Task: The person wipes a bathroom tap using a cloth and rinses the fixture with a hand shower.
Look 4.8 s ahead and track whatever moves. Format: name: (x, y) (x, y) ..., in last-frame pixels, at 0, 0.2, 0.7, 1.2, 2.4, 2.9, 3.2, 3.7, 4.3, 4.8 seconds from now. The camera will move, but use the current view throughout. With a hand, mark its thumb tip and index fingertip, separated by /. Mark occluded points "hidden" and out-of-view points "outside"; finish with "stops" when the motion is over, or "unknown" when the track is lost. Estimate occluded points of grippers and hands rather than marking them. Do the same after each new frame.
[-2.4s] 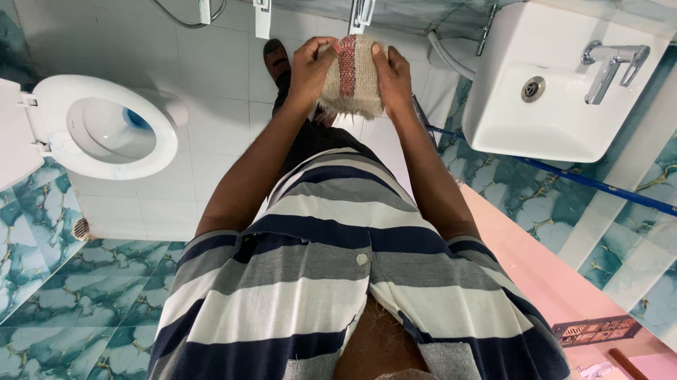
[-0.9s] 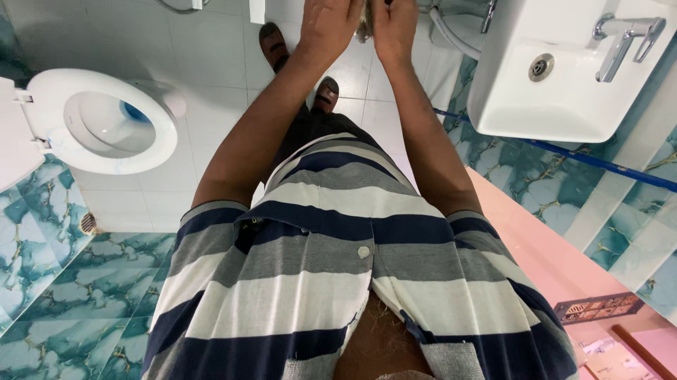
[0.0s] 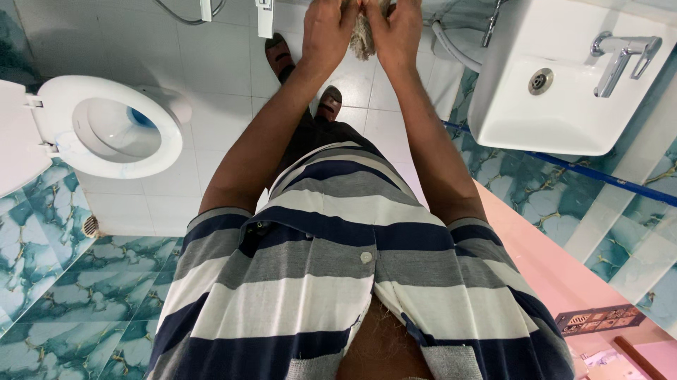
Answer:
beige woven cloth with red stripe: (363, 30) (363, 14) (363, 21) (365, 23) hidden (323, 61) (330, 25) (331, 63) (320, 49) (337, 70)
left hand: outside (351, 14)/outside (350, 25)/outside (350, 42)/(349, 18) (335, 65)/(336, 55) (333, 74)/(329, 56) (328, 11)/(328, 10) (339, 76)/(336, 55) (300, 60)/(307, 34) (331, 75)/(326, 38)
right hand: (369, 4)/outside (363, 11)/outside (362, 16)/outside (359, 35)/(382, 1) unknown

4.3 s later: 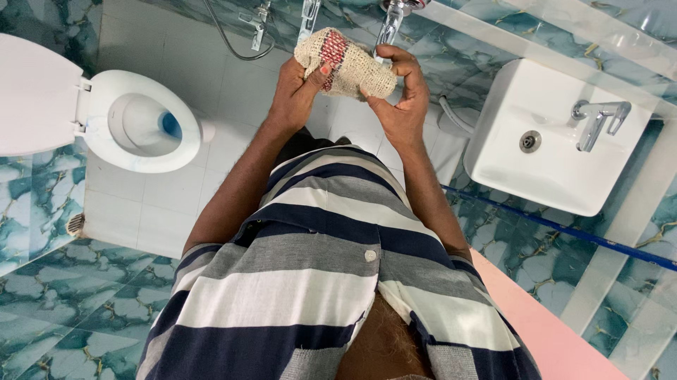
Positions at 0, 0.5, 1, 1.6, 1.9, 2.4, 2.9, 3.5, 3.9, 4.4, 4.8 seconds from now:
beige woven cloth with red stripe: (345, 63) (355, 85) (360, 14) (367, 2) (342, 2) outside (377, 6) (398, 19) (382, 24) (381, 15) (439, 33)
left hand: (328, 67)/(336, 54) (349, 88)/(350, 59) (347, 8)/outside (369, 25)/outside outside (366, 9)/outside (370, 11)/outside (375, 17)/(392, 37) (379, 5)/(379, 7) (386, 14)/outside (339, 60)/(341, 44)
right hand: (364, 90)/(385, 73) (359, 92)/(375, 60) (371, 43)/(411, 1) (363, 25)/outside (327, 22)/outside (365, 21)/outside (374, 18)/outside (390, 14)/outside (423, 29)/(405, 17) (398, 46)/(388, 26) (429, 54)/(438, 28)

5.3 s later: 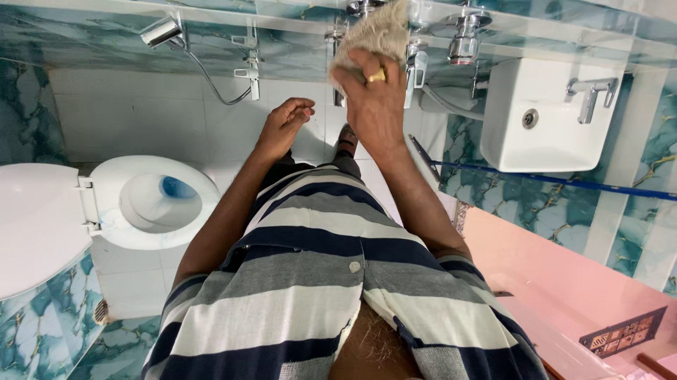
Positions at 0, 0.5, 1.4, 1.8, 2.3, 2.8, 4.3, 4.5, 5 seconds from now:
beige woven cloth with red stripe: (376, 40) (375, 75) (369, 88) (352, 104) (328, 103) (342, 76) (368, 93) (363, 109) (397, 97)
left hand: (309, 112)/(314, 106) (339, 72)/(337, 44) (366, 64)/(374, 35) (365, 62)/(372, 31) (325, 102)/(297, 60) (345, 105)/(338, 70) (348, 71)/(353, 55) (351, 96)/(353, 79) (364, 109)/(367, 81)
right hand: (351, 80)/(337, 66) (389, 58)/(389, 28) (387, 73)/(392, 54) (373, 73)/(369, 57) (341, 92)/(337, 75) (381, 124)/(376, 99) (394, 135)/(384, 123) (390, 135)/(409, 112) (395, 105)/(409, 71)

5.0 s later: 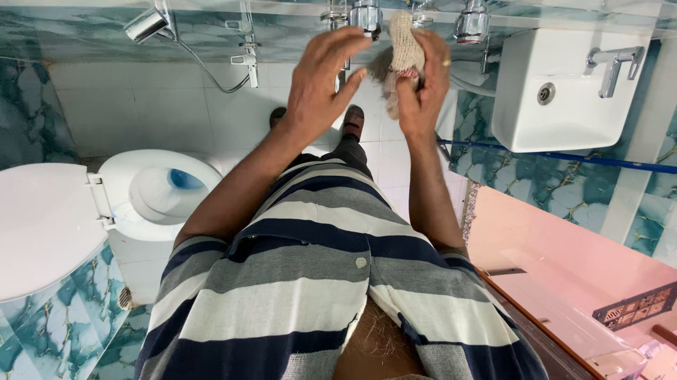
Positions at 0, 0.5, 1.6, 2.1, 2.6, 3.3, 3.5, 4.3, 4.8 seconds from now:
beige woven cloth with red stripe: (400, 61) (380, 40) (378, 26) (376, 38) (338, 69) (401, 52) (380, 42) (388, 42) (359, 77)
left hand: (365, 77)/(366, 44) (356, 37)/(356, 9) (353, 26)/outside (348, 23)/(362, 1) (344, 22)/outside (358, 33)/(362, 2) (364, 28)/(371, 1) (370, 33)/(373, 12) (372, 26)/(375, 3)
right hand: (399, 71)/(413, 31) (393, 30)/(394, 0) (376, 56)/(384, 15) (376, 62)/(377, 36) (344, 71)/(357, 36) (394, 73)/(406, 36) (376, 56)/(395, 18) (391, 24)/(393, 15) (398, 36)/(364, 27)

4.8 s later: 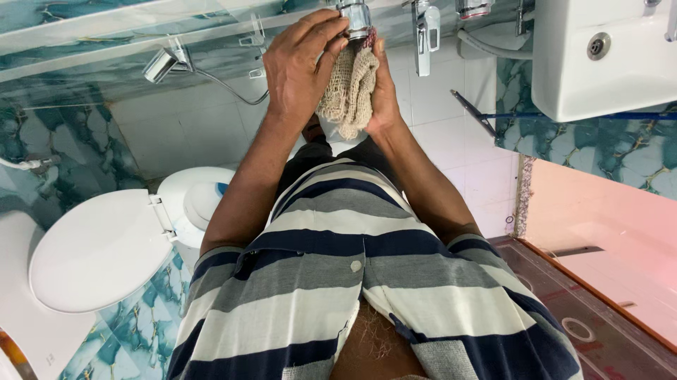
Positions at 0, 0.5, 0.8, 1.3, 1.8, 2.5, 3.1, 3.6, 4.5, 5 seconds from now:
beige woven cloth with red stripe: (348, 89) (349, 84) (335, 44) (316, 52) (316, 56) (365, 59) (327, 69) (316, 65) (313, 59) (358, 59)
left hand: (345, 41)/(343, 18) (319, 50)/(310, 23) (298, 76)/(290, 52) (306, 86)/(305, 70) (295, 96)/(297, 83) (293, 102)/(297, 92) (291, 109)/(296, 98) (288, 76)/(285, 61) (271, 113)/(275, 106) (315, 72)/(309, 54)
right hand: (382, 40)/(345, 38) (336, 92)/(349, 63) (343, 60)/(337, 23) (329, 74)/(323, 39) (315, 72)/(313, 40) (370, 38)/(375, 43) (356, 36)/(356, 39) (335, 42)/(317, 37) (341, 29)/(317, 26) (355, 49)/(367, 28)

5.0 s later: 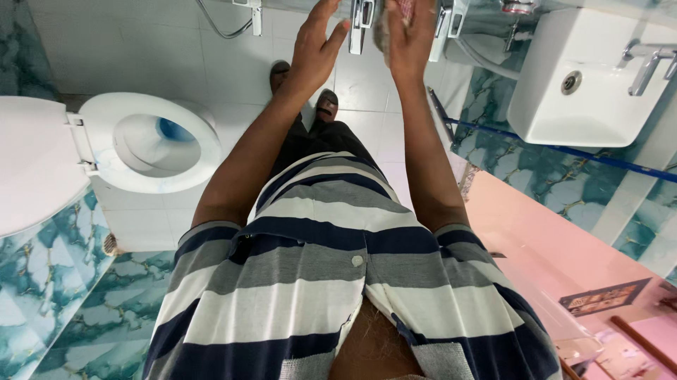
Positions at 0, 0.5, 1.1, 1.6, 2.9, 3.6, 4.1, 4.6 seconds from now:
beige woven cloth with red stripe: (394, 21) (378, 33) (360, 46) (351, 26) (355, 51) (335, 44) (354, 28) (375, 11)
left hand: (344, 25)/(341, 0) (358, 6)/outside outside (351, 8)/outside (344, 13)/(335, 0) (332, 51)/(335, 45) unknown

